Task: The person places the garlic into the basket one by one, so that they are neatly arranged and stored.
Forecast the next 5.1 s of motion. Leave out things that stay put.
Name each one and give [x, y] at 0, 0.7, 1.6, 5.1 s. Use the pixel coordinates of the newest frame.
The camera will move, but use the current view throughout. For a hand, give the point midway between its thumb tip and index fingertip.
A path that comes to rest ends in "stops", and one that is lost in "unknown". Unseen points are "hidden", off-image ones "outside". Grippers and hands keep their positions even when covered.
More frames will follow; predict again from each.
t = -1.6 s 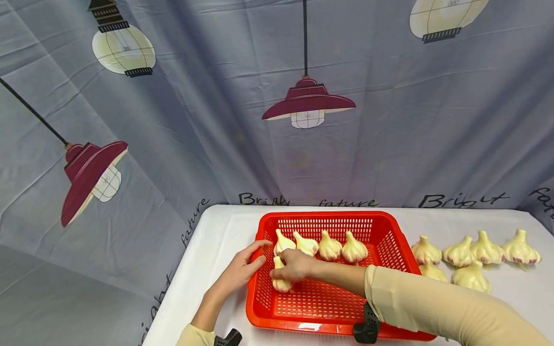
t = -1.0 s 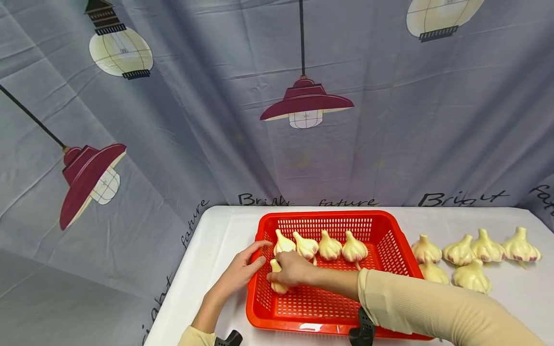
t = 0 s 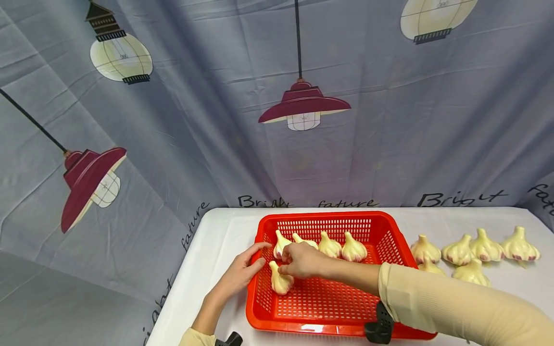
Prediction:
garlic bulb: [470, 276] [470, 276] [470, 276] [484, 285]
right hand: [290, 270] [310, 247] [373, 223] [490, 268]

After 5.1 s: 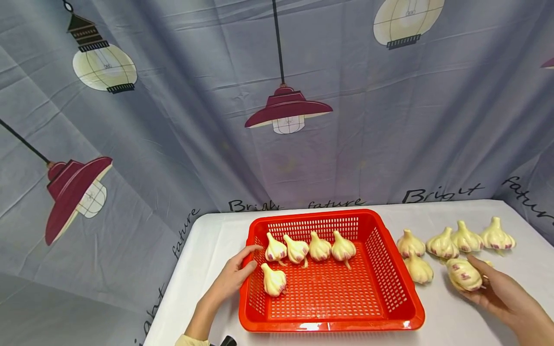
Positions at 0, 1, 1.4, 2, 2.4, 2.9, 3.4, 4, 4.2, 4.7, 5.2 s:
garlic bulb: [465, 275] [426, 243] [387, 245] [357, 250] [332, 256] [312, 277] [297, 282] [296, 283] [298, 282] stops
right hand: [470, 258] [424, 234] [386, 236] [358, 244] [329, 255] [308, 273] [294, 280] [293, 283] [295, 280] [295, 276] [297, 269]

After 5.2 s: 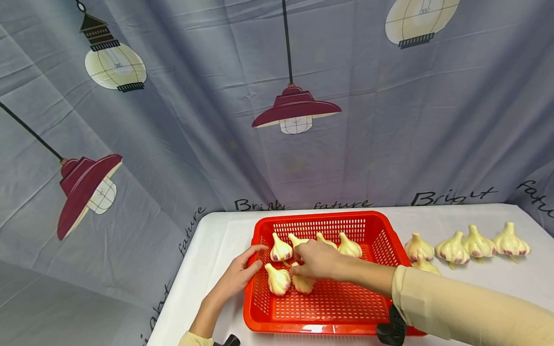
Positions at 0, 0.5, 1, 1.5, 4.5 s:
right hand: [303, 270] [315, 248] [328, 235] [349, 229] [432, 263]

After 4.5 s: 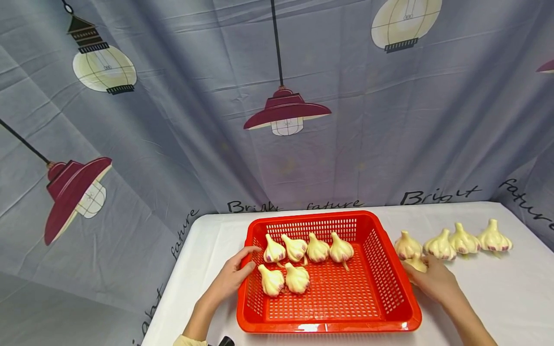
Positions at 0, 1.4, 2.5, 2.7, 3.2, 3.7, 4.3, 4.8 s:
garlic bulb: [415, 267] [428, 248] [382, 243] [374, 244] [353, 255] [345, 257] [333, 263] [326, 270]
right hand: [421, 260] [430, 241] [383, 236] [375, 240] [358, 253] [345, 257] [333, 260] [327, 269]

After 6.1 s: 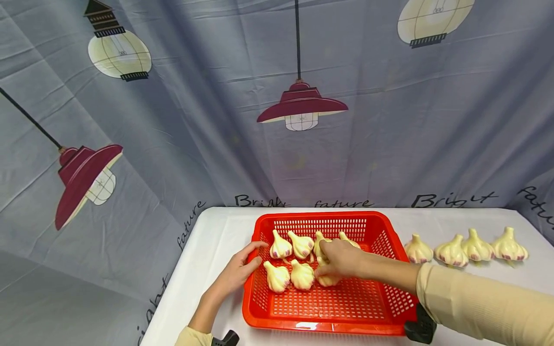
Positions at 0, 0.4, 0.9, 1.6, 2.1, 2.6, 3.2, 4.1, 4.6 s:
right hand: [328, 268] [329, 262] [327, 244] [349, 231] [379, 233] [419, 234] [470, 233] [513, 231] [523, 232]

